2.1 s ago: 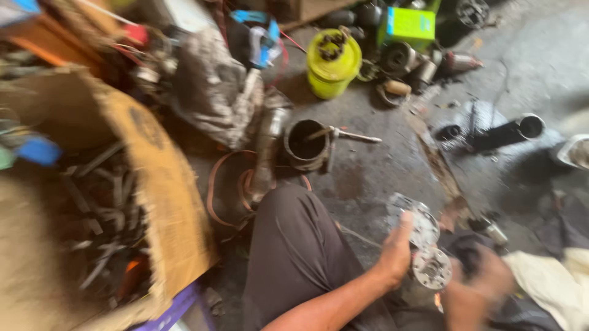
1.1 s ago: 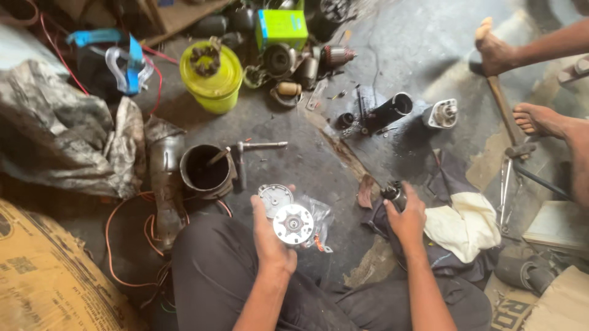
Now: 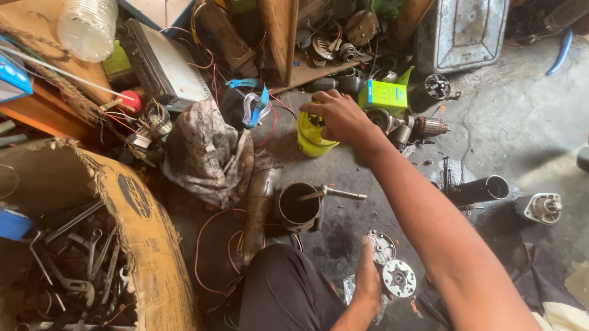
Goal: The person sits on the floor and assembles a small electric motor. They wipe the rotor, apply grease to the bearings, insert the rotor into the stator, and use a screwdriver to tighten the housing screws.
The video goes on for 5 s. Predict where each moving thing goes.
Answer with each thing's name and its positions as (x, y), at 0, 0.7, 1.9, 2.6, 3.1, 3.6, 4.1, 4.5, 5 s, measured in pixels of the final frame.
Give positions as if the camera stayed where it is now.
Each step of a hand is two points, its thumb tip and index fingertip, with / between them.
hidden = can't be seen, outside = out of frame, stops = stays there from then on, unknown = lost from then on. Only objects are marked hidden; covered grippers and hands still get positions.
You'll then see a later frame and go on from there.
round silver motor end cap: (380, 247) (370, 243) outside outside outside outside (443, 327) (448, 324) (389, 258)
rotor with silver brush plate: (399, 278) (380, 277) outside outside outside outside outside outside (404, 298)
worn round brush holder plate: (317, 117) (469, 208) outside outside outside outside (518, 317) stops
left hand: (362, 239)/(391, 244) (349, 236)/(380, 235) outside outside outside outside (427, 299)/outside (433, 302)/(466, 325) (366, 252)/(399, 252)
right hand: (323, 133)/(296, 104) (492, 234)/(481, 184) outside outside outside outside outside outside (380, 192)/(386, 167)

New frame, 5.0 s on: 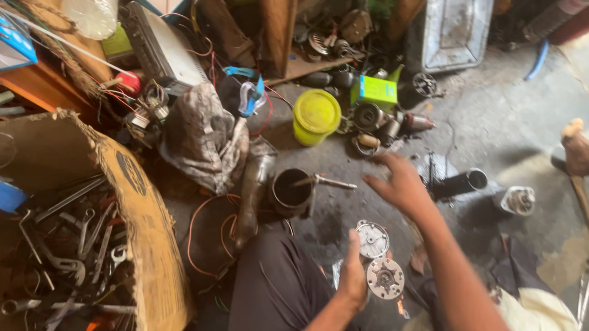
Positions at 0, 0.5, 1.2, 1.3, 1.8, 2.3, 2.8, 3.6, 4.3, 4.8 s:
round silver motor end cap: (372, 240) (369, 239) (406, 272) (418, 287) (427, 313) (423, 308) (430, 311) (385, 259) (404, 286) (390, 269)
rotor with silver brush plate: (385, 278) (387, 273) (396, 321) outside outside outside outside (387, 306) outside (387, 318)
screwdriver with wooden T-handle: (368, 141) (368, 141) (368, 141) (368, 141) (368, 141) (368, 141) (368, 141) (368, 141) (368, 141) (489, 275)
left hand: (350, 234)/(382, 235) (336, 226)/(363, 227) (388, 248)/(424, 266) (404, 259)/(434, 279) (419, 283)/(441, 304) (413, 280)/(436, 302) (417, 282)/(442, 305) (369, 240)/(397, 250) (389, 263)/(416, 281) (373, 247)/(403, 263)
right hand: (365, 177)/(372, 154) (315, 138)/(309, 122) (467, 293)/(434, 263) (469, 325)/(438, 288) outside/(436, 312) outside/(429, 309) outside/(435, 317) outside (397, 181)/(394, 184) (458, 255)/(465, 256)

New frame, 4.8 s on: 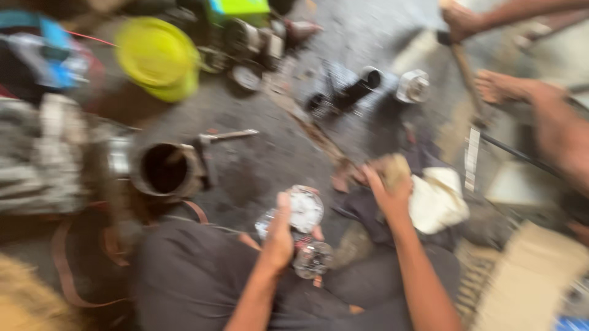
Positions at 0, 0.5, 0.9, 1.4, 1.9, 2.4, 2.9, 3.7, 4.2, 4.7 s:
round silver motor end cap: (304, 209) (323, 225) (345, 245) (356, 258) (356, 259) (345, 247) (343, 235) (415, 259) (384, 267) (373, 266)
rotor with silver brush plate: (312, 257) (324, 271) (337, 293) (343, 307) (342, 306) (338, 292) (339, 276) (358, 248) (354, 256) (356, 267)
screwdriver with wooden T-handle: (396, 171) (458, 315) (479, 284) (420, 269) (416, 270) (410, 218) (366, 203) stops
left hand: (279, 195)/(315, 196) (316, 209)/(346, 217) (344, 232)/(368, 238) (361, 246)/(377, 246) (361, 247)/(374, 249) (343, 228)/(364, 239) (331, 219)/(356, 235) (351, 244)/(357, 239) (350, 237)/(356, 252) (355, 241)/(358, 262)
right hand: (365, 165)/(370, 164) (433, 327)/(431, 326) (438, 288)/(438, 280) (384, 275)/(386, 264) (379, 276)/(384, 268) (393, 236)/(396, 227) (363, 258)/(350, 215) (451, 280)/(414, 236) (382, 302)/(399, 252) (378, 304)/(388, 257)

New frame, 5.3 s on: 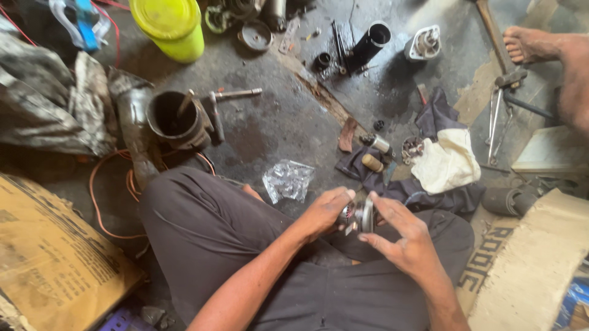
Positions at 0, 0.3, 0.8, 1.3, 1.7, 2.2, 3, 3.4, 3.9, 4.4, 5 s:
round silver motor end cap: (367, 216) (361, 213) (333, 153) (232, 61) stops
rotor with silver brush plate: (351, 214) (346, 214) (323, 144) (230, 52) stops
thin cleaning brush: (185, 103) (185, 103) (185, 103) (185, 103) (185, 103) (264, 71) (287, 91) stops
silver motor housing with pinion gear: (424, 43) (424, 43) (424, 43) (424, 43) (424, 43) (424, 43) (412, 63) (321, 184) (337, 175) (330, 171) (298, 160)
dark grey rag: (423, 198) (423, 198) (423, 198) (423, 198) (423, 198) (423, 198) (423, 198) (423, 198) (423, 198) (423, 198) (457, 190)
left hand: (355, 192)/(354, 209) (350, 190)/(355, 208) (320, 157)/(314, 155) (268, 128)/(267, 122) (261, 133)/(262, 129) (255, 140)/(261, 132) (291, 138)/(294, 138) (329, 166)/(328, 158) (349, 184)/(320, 145) (347, 184)/(317, 138) (308, 144)/(286, 135)
right hand: (361, 239)/(371, 193) (359, 235)/(370, 192) (322, 171)/(337, 138) (215, 45)/(223, 47) (206, 55)/(219, 44) (281, 63)/(279, 61) (420, 51)/(428, 48) (343, 208)/(352, 194) (348, 211)/(359, 195) (339, 211)/(343, 210) (418, 180)/(423, 179)

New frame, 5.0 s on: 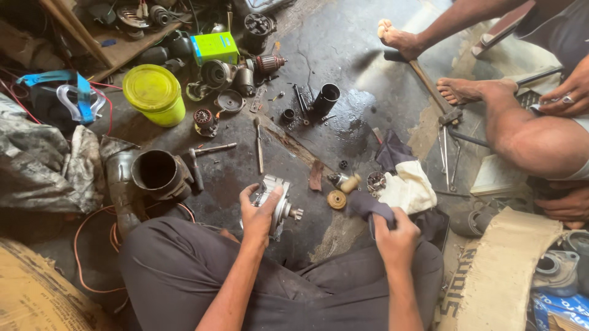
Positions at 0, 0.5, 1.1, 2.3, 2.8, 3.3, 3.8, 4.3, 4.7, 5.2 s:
silver motor housing with pinion gear: (274, 206) (288, 210) (301, 211) (302, 205) (312, 214) (270, 194) (177, 192) (170, 192) (254, 183) (297, 200)
dark grey rag: (375, 211) (354, 227) (370, 227) (352, 219) (363, 225) (413, 169) (377, 171) stops
dark metal cup: (159, 174) (159, 174) (159, 174) (159, 174) (159, 174) (159, 174) (154, 166) (227, 172) (321, 223) (313, 219)
left hand: (277, 190)/(259, 183) (297, 201)/(275, 192) (309, 210)/(295, 189) (308, 201)/(296, 188) (321, 213)/(307, 193) (270, 178)/(259, 172) (144, 192)/(158, 169) (126, 185)/(159, 162) (242, 174)/(241, 165) (288, 192)/(285, 178)
right hand: (379, 213)/(383, 211) (304, 239)/(309, 235) (315, 215)/(312, 211) (321, 242)/(325, 240) (334, 217)/(332, 212) (460, 155)/(474, 150) (198, 180)/(196, 142) (233, 192)/(260, 156) (309, 229)/(337, 205) (315, 228)/(320, 218)

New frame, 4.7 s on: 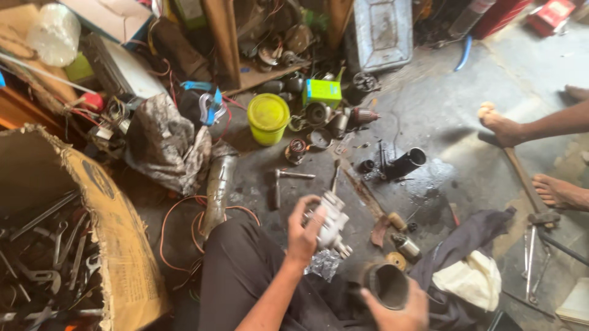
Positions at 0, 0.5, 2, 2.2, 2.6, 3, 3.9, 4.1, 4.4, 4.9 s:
silver motor housing with pinion gear: (328, 223) (359, 253) (365, 259) (362, 261) (363, 269) (363, 272) (362, 273) (351, 264) (355, 266) (362, 267)
left hand: (321, 211)/(321, 202) (357, 243)/(356, 228) (358, 256)/(341, 213) (363, 259)/(345, 214) (365, 267)/(348, 222) (365, 271)/(349, 224) (361, 269)/(345, 224) (356, 259)/(341, 218) stops
right hand: (362, 288)/(400, 273) (367, 289)/(375, 281) unknown

